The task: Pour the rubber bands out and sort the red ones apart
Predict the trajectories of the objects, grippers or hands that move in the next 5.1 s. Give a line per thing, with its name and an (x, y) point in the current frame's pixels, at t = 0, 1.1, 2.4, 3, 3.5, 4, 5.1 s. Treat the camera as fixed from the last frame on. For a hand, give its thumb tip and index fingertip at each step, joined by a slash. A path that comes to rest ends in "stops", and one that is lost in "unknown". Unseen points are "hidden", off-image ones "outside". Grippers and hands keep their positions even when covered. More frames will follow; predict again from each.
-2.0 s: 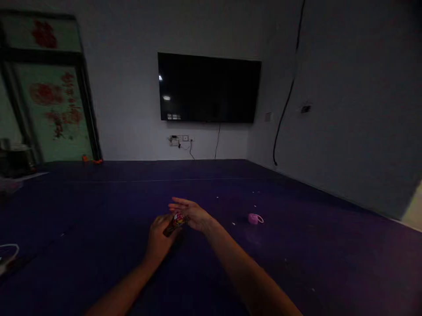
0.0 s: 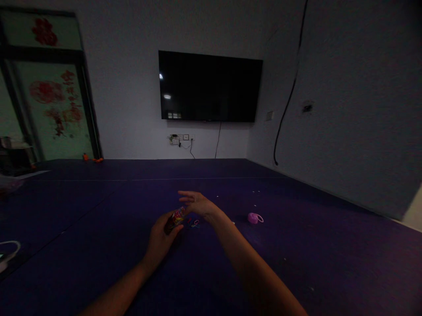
right hand: (183, 215)/(176, 194) (195, 225)/(186, 220) (188, 204)/(183, 202) (183, 204)/(177, 197) (182, 195)/(180, 192) unknown

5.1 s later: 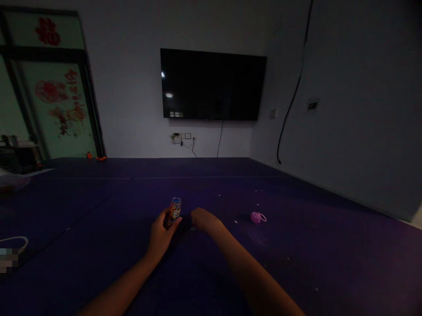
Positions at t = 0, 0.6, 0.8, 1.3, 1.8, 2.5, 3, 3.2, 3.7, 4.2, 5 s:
small printed rubber band bottle: (173, 212) (174, 213) (174, 213) (174, 212) (175, 212) (178, 220) (178, 217) stops
blue rubber band: (198, 230) (198, 230) (198, 230) (198, 230) (198, 230) (198, 230) (198, 230) (198, 230) hidden hidden (184, 205)
right hand: (196, 226)/(192, 226) (200, 223)/(192, 227) (199, 226)/(192, 227) (198, 237)/(192, 228) (195, 233)/(191, 234) (191, 208)/(186, 209) (187, 205)/(183, 201) (188, 200)/(184, 197) (199, 234)/(197, 227) (193, 235)/(189, 232) (185, 204)/(185, 202)

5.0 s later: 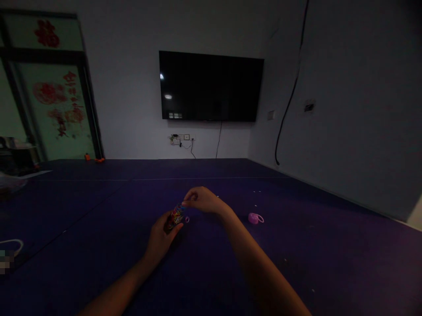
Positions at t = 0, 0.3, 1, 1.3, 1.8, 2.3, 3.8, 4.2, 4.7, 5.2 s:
small printed rubber band bottle: (174, 219) (174, 216) (170, 214) (176, 217) (176, 218) (177, 221) (179, 225) (182, 224) (179, 222) (185, 227)
pink cap with loop: (253, 219) (253, 219) (253, 219) (253, 219) (253, 219) (253, 219) (253, 219) (253, 219) (253, 219) (217, 210)
pink rubber band: (187, 219) (182, 245) (183, 241) (186, 202) (184, 207) hidden hidden hidden hidden hidden
left hand: (180, 223)/(177, 213) (180, 222)/(175, 212) (178, 219)/(173, 211) (181, 223)/(177, 213) (181, 223)/(177, 213) (183, 225)/(180, 214) (184, 229)/(183, 219) (184, 229)/(182, 219) (184, 227)/(180, 216) (188, 233)/(187, 219)
right hand: (183, 205)/(183, 203) (190, 223)/(190, 216) (184, 241)/(187, 240) (185, 202)/(186, 204) (186, 206)/(184, 207) (184, 215)/(183, 206) (187, 219)/(187, 213) (191, 219)/(190, 213) (241, 205)/(239, 203) (220, 212)/(219, 208)

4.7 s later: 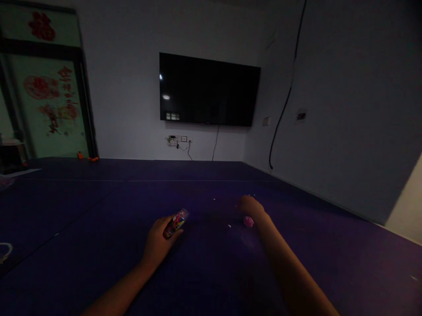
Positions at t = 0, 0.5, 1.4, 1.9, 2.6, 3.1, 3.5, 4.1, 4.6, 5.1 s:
small printed rubber band bottle: (176, 224) (181, 229) (179, 241) (182, 246) (182, 245) (186, 245) (184, 243) (195, 231) (217, 217) (246, 211)
pink cap with loop: (249, 221) (214, 213) (196, 228) (199, 234) (199, 236) (202, 239) (201, 237) (213, 225) (229, 211) (248, 199)
left hand: (181, 229)/(177, 218) (184, 236)/(184, 221) (182, 249)/(182, 231) (184, 255)/(187, 235) (186, 251)/(187, 234) (187, 251)/(191, 237) (188, 249)/(190, 233) (186, 245)/(185, 223) (190, 251)/(191, 227) (186, 243)/(189, 234)
right hand: (236, 208)/(235, 206) (217, 215)/(215, 211) (198, 236)/(194, 224) (199, 242)/(195, 234) (206, 237)/(202, 239) (198, 240)/(200, 244) (197, 248)/(197, 231) (210, 229)/(209, 225) (213, 219)/(216, 214) (240, 208)/(246, 207)

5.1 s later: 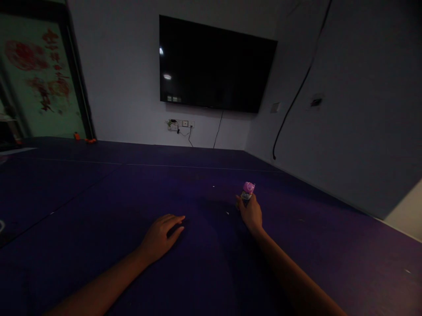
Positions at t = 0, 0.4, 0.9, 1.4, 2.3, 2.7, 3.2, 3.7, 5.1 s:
left hand: (182, 228)/(186, 219) (182, 227)/(187, 220) (190, 246)/(188, 243) (190, 249)/(181, 249) (190, 247)/(182, 244) (192, 250)/(181, 247) (188, 239)/(188, 237) (188, 240)/(186, 239) (188, 240)/(185, 240)
right hand: (239, 197)/(245, 195) (242, 195)/(264, 188) (183, 249)/(179, 250) (184, 252)/(183, 252) (185, 249)/(186, 248) (186, 250)/(186, 251) (188, 241)/(186, 240) (187, 244)/(183, 242) (187, 244)/(183, 243)

